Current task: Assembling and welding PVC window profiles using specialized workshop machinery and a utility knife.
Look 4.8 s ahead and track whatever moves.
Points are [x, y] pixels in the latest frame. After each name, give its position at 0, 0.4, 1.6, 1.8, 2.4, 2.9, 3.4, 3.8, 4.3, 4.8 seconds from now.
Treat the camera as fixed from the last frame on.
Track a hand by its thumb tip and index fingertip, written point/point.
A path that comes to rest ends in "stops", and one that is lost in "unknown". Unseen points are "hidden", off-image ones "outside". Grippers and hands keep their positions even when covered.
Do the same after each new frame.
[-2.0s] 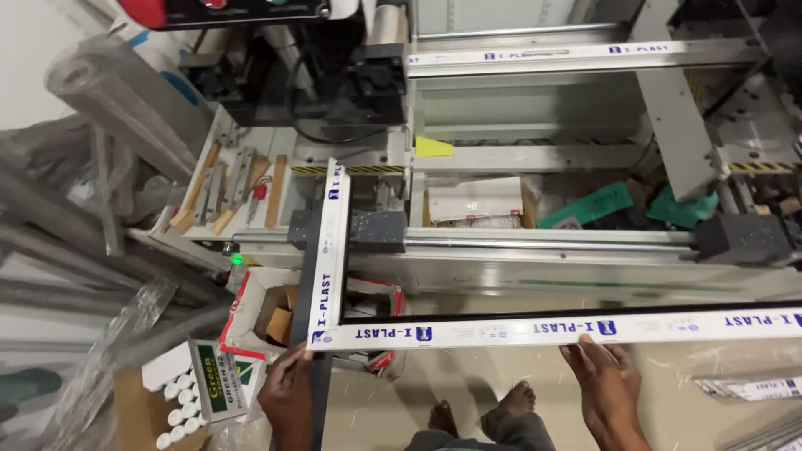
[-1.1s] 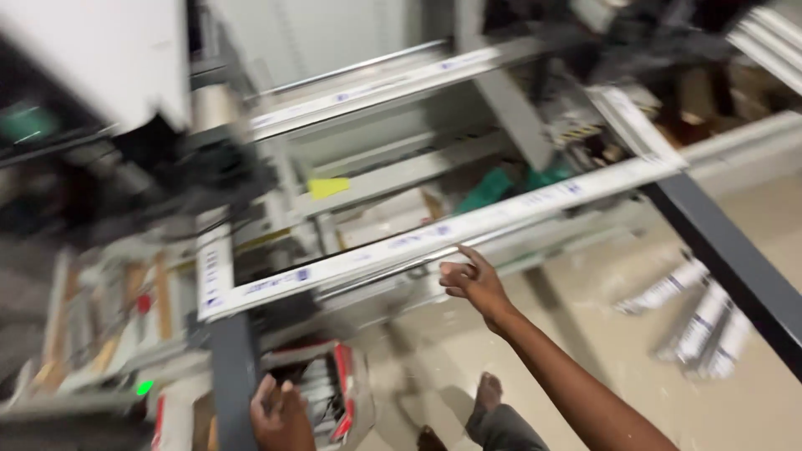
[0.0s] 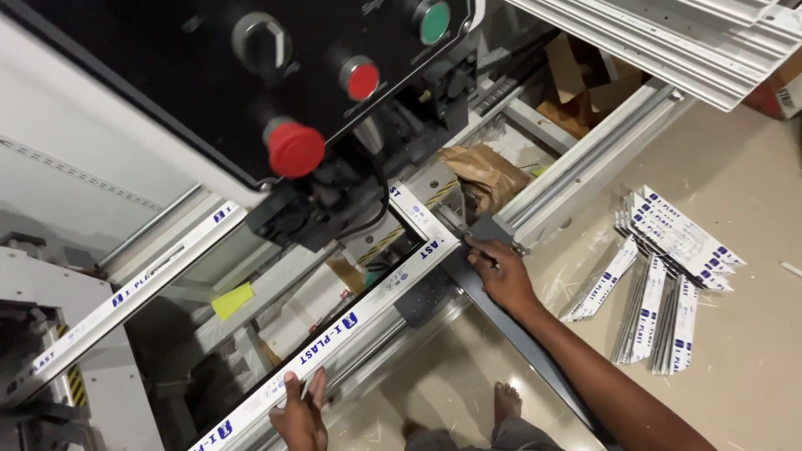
white U-shaped PVC window frame section: [288, 380] [284, 378] [281, 384] [281, 383] [300, 367] [241, 406] [224, 425] [227, 416] [270, 402] [295, 394]
left hand: [290, 374]/[289, 374] [288, 373]/[291, 374] [290, 373]/[281, 386] [288, 372]/[286, 379] [298, 384]/[286, 396] outside outside outside outside outside
right hand: [471, 260]/[467, 240] [465, 248]/[456, 231] [373, 263]/[381, 263] [375, 262]/[384, 264] [308, 369]/[325, 375] outside outside outside [208, 450]/outside [277, 334]/[292, 345]

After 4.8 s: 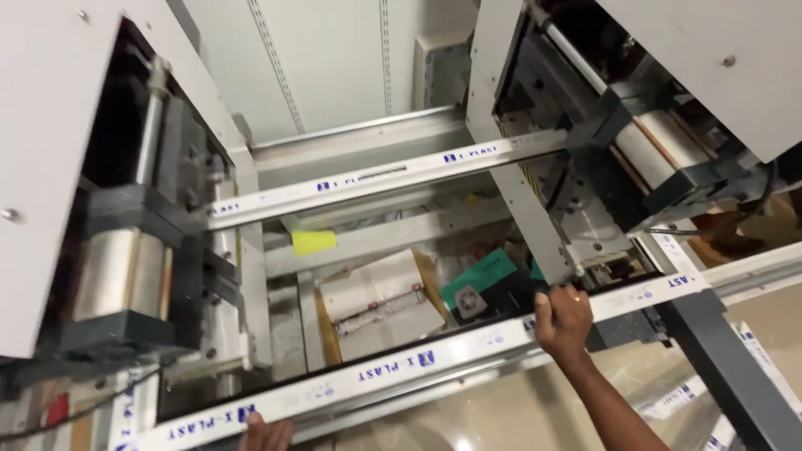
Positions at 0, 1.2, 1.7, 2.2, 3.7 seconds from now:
white U-shaped PVC window frame section: [439, 355] [470, 333] [436, 349] [457, 341] [447, 343]
left hand: [254, 408]/[273, 405] [480, 333]/[460, 331] [481, 334]/[453, 342] [492, 329]/[463, 339] [490, 323]/[468, 341]
right hand: [539, 287]/[547, 304] outside [745, 194]/[752, 189] [662, 296]/[666, 281] [650, 284]/[644, 296]

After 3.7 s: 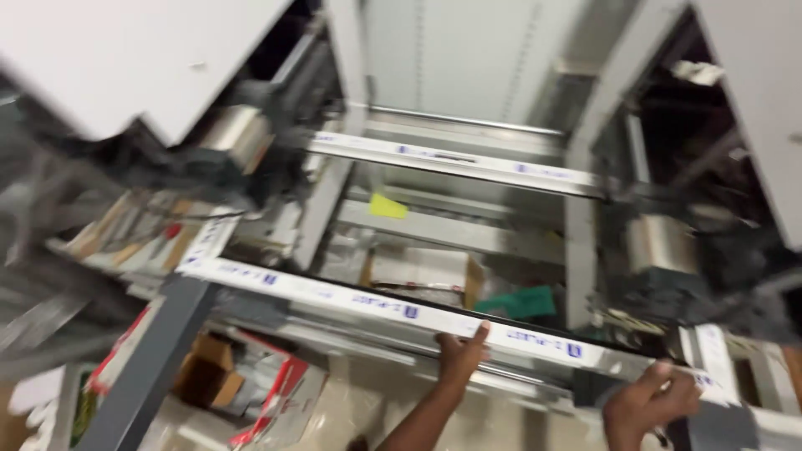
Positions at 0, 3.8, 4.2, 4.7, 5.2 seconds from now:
white U-shaped PVC window frame section: [439, 322] [227, 253] [196, 241] [181, 263] [231, 271]
left hand: [485, 326]/[460, 335] [103, 230]/[122, 242] [81, 223]/[76, 214] [174, 314]/[158, 258] [187, 319]/[177, 261]
right hand: [661, 365]/[653, 378] [235, 249]/[249, 244] [203, 229]/[217, 225] [174, 251]/[184, 251] [206, 231]/[211, 240]

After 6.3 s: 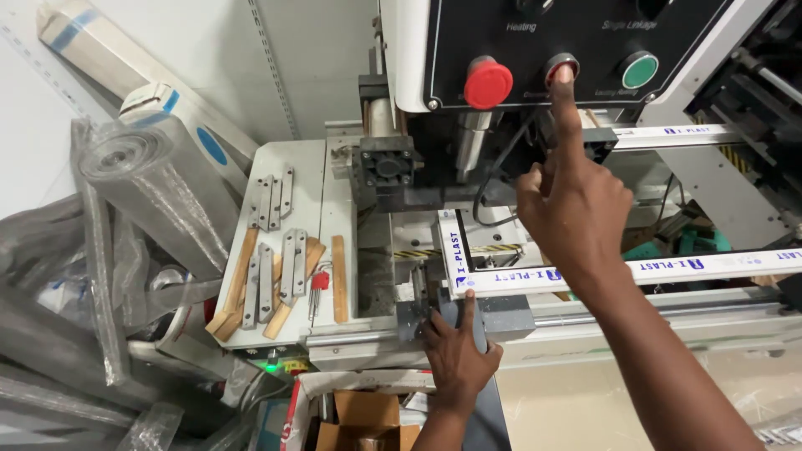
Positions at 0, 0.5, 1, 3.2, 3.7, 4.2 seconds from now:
white U-shaped PVC window frame section: [677, 268] [686, 269] [684, 270] [698, 270] stops
right hand: [544, 174]/[577, 78] [588, 175]/[663, 97] [592, 182]/[661, 98] unknown

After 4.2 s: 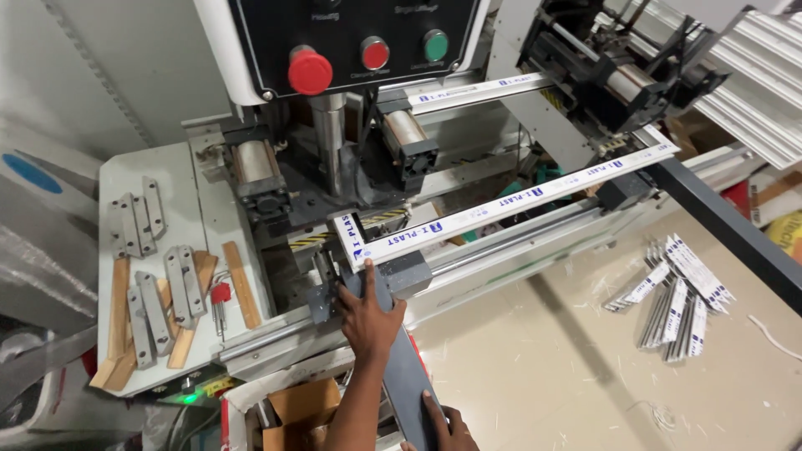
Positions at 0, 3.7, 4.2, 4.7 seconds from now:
left hand: [398, 302]/[368, 260] [574, 181]/[545, 164] [555, 207]/[517, 185] [550, 210]/[516, 187]

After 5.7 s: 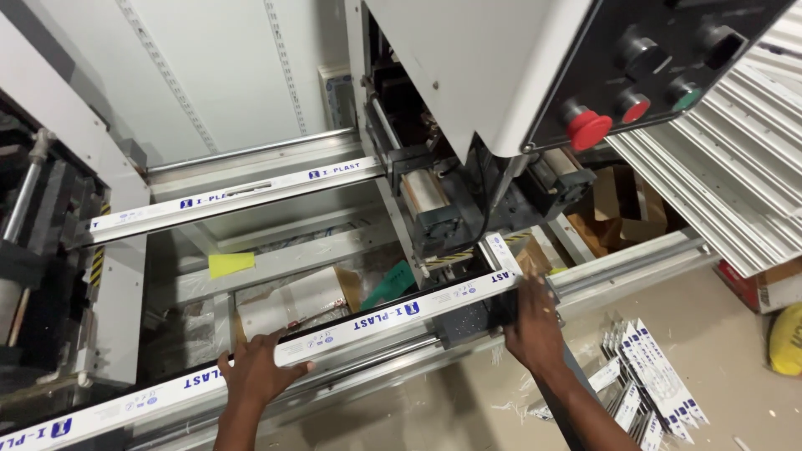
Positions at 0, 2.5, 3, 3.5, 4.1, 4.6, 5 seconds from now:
white U-shaped PVC window frame section: [282, 356] hidden [581, 334] [422, 302] [401, 294] [396, 291] [393, 290]
black utility knife: hidden hidden outside [555, 399] [511, 338] [500, 300] [503, 295]

